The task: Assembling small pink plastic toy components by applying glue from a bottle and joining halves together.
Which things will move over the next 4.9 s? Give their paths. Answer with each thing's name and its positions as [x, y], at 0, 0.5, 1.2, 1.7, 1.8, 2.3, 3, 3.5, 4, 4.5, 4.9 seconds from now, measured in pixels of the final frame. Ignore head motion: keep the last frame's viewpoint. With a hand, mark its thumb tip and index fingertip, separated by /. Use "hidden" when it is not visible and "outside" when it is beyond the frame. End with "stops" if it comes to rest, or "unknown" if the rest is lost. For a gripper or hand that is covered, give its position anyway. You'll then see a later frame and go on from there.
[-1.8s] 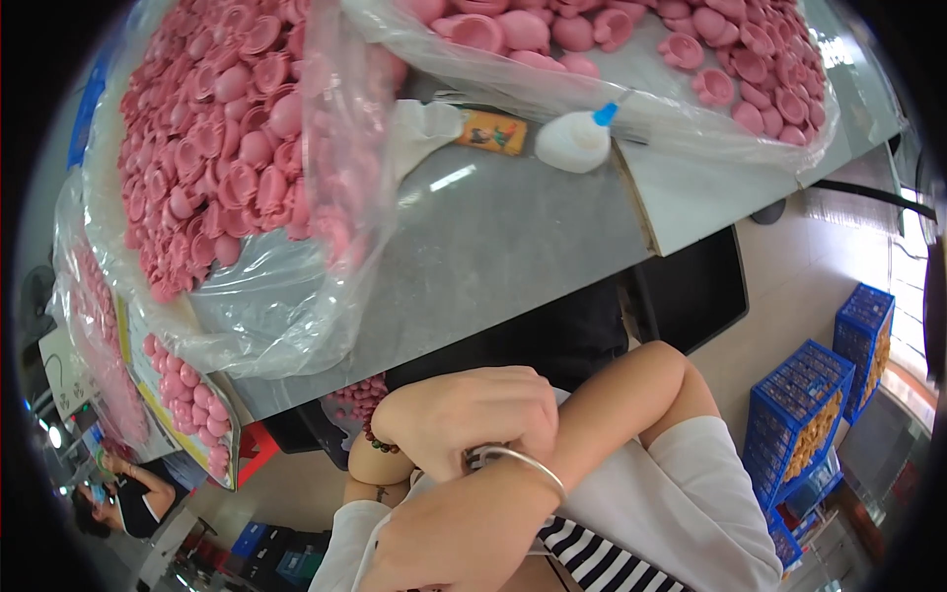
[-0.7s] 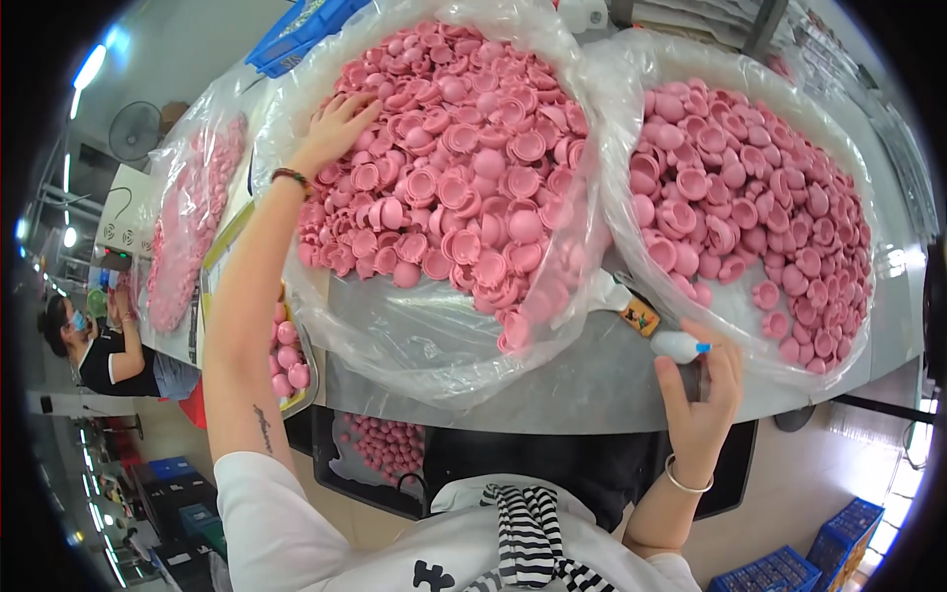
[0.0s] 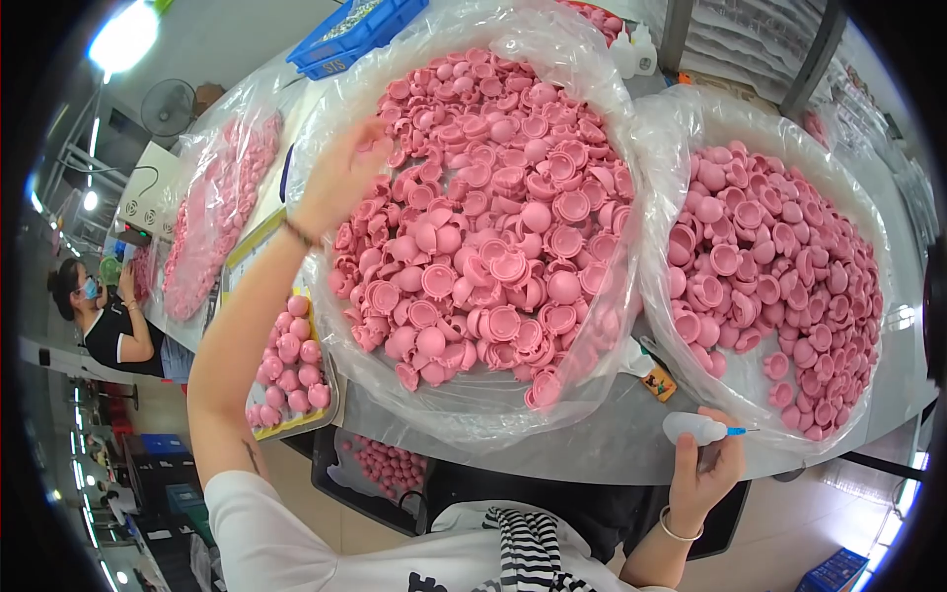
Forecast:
white glue bottle with blue nozzle: [694, 429] [688, 433] [688, 440] [686, 446] [688, 446] [685, 447] [687, 452] [651, 511] [680, 510] [642, 541] [652, 536]
handful of pink plastic half shells: hidden hidden hidden [468, 126] [468, 141] [483, 253] hidden hidden hidden hidden hidden
left hand: [387, 145]/[387, 129] [439, 82]/[436, 77] [438, 93]/[443, 83] [474, 106]/[475, 100] [464, 125]/[465, 113] [478, 278]/[490, 235] [452, 235]/[462, 200] [581, 500]/[605, 470] [559, 485]/[581, 470] [566, 506]/[587, 449] [564, 507]/[592, 458]
right hand: [683, 430]/[705, 419] [675, 436]/[699, 423] [675, 441]/[702, 425] [673, 447]/[700, 433] [674, 448]/[702, 435] [672, 448]/[699, 438] [674, 455]/[699, 437] [642, 544]/[629, 485] [669, 544]/[695, 479] outside/[639, 509] outside/[650, 506]

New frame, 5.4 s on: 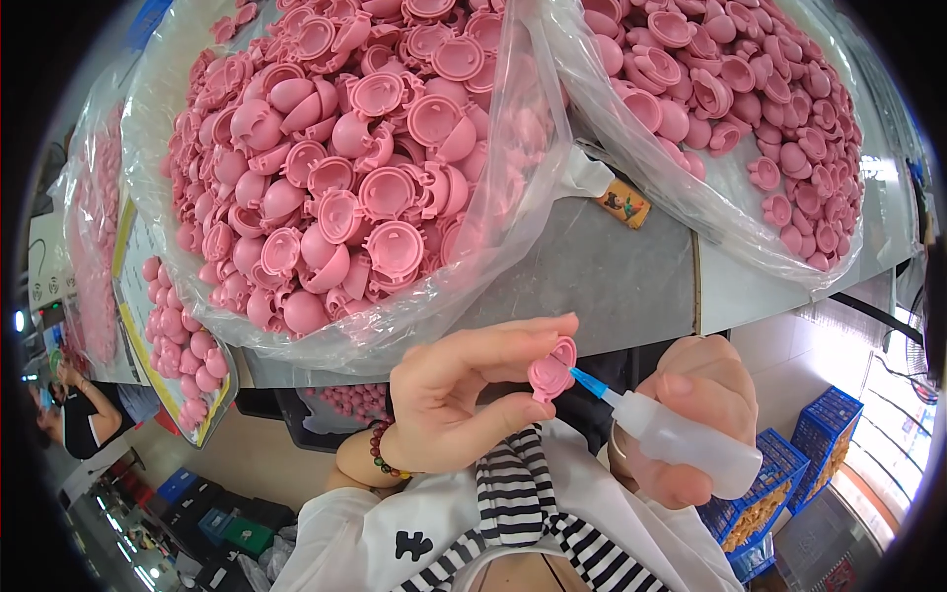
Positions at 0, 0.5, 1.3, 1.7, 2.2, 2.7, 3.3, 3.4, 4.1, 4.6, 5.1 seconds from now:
white glue bottle with blue nozzle: [682, 443] [628, 234] [603, 233] [603, 233] [603, 233] [603, 233] [603, 233] [603, 233] [677, 292] [684, 311] [683, 418]
pink plastic half shell with rim: [552, 369] [526, 434] [557, 404] [551, 415] [558, 372] [580, 376] [560, 362] [553, 369] [412, 469] hidden hidden
pink plastic domed half shell: hidden hidden hidden [698, 290] [644, 345] [596, 373] [571, 366] [564, 376] [422, 473] hidden hidden
left hand: [541, 408]/[549, 336] [488, 461]/[513, 386] [528, 452]/[554, 366] [522, 456]/[546, 376] [547, 415]/[549, 340] [573, 400]/[574, 346] [566, 412]/[568, 326] [563, 424]/[569, 336] [416, 498]/[435, 461] [285, 293]/[265, 255] [563, 460]/[539, 447]
right hand: [671, 536]/[666, 375] [618, 263]/[653, 209] [786, 173]/[793, 153] [709, 296]/[702, 278] [642, 357]/[648, 306] [588, 395]/[597, 343] [581, 378]/[591, 378] [602, 368]/[627, 348] [657, 309]/[676, 259] [665, 330]/[683, 276] [687, 473]/[675, 367]

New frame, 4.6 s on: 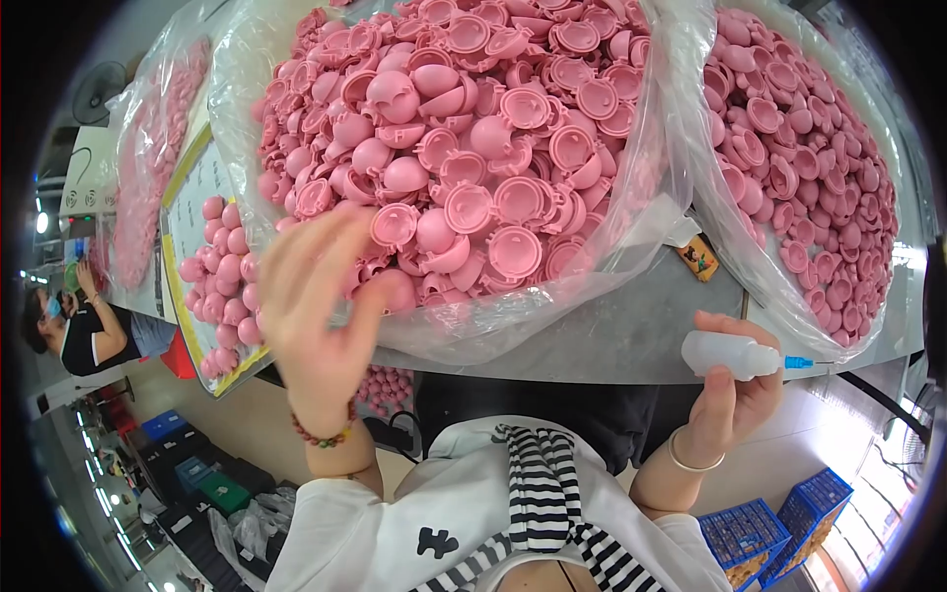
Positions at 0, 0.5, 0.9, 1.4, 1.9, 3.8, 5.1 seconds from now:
white glue bottle with blue nozzle: [731, 355] [727, 440] [776, 472] [729, 485] [743, 474] [661, 280] [661, 280]
pink plastic half shell with rim: hidden [613, 439] [656, 413] [645, 396] [642, 399] [639, 387] [626, 398]
pink plastic domed half shell: hidden hidden hidden hidden hidden [689, 320] [636, 402]
left hand: [371, 267]/[365, 225] [614, 469]/[601, 452] [639, 430]/[670, 354] [621, 431]/[642, 353] [611, 432]/[650, 365] [620, 428]/[632, 352] [630, 435]/[644, 369]
right hand: [714, 368]/[734, 326] [721, 487]/[722, 398] [762, 545]/[782, 445] [694, 565]/[717, 439] [712, 558]/[741, 423] [688, 350]/[702, 315] [626, 418]/[649, 413]

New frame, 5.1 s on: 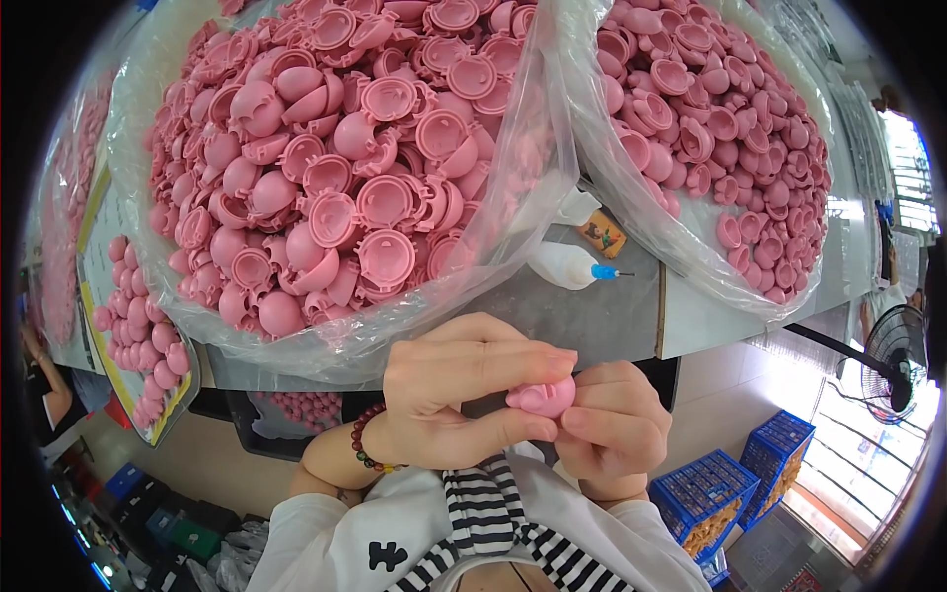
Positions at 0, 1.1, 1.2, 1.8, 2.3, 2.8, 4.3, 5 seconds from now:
white glue bottle with blue nozzle: [565, 265] [676, 391] [668, 416] [703, 397] [660, 462] [679, 452] [565, 265] [565, 265]
pink plastic half shell with rim: hidden [270, 349] [478, 397] [566, 372] [554, 376] [555, 383] [544, 383] [559, 387]
pink plastic domed half shell: hidden hidden hidden hidden hidden hidden [670, 300] [574, 384]
left hand: [550, 433]/[553, 363] [243, 321]/[257, 308] [451, 365]/[462, 362] [553, 419]/[559, 337] [535, 415]/[544, 338] [542, 432]/[543, 348] [527, 422]/[540, 349] [540, 406]/[556, 352]
right hand: [544, 414]/[566, 409] [688, 421]/[655, 343] [691, 443]/[649, 367] [691, 462]/[704, 351] [650, 551]/[638, 413] [667, 546]/[661, 402] [678, 316]/[683, 286] [559, 398]/[584, 357]

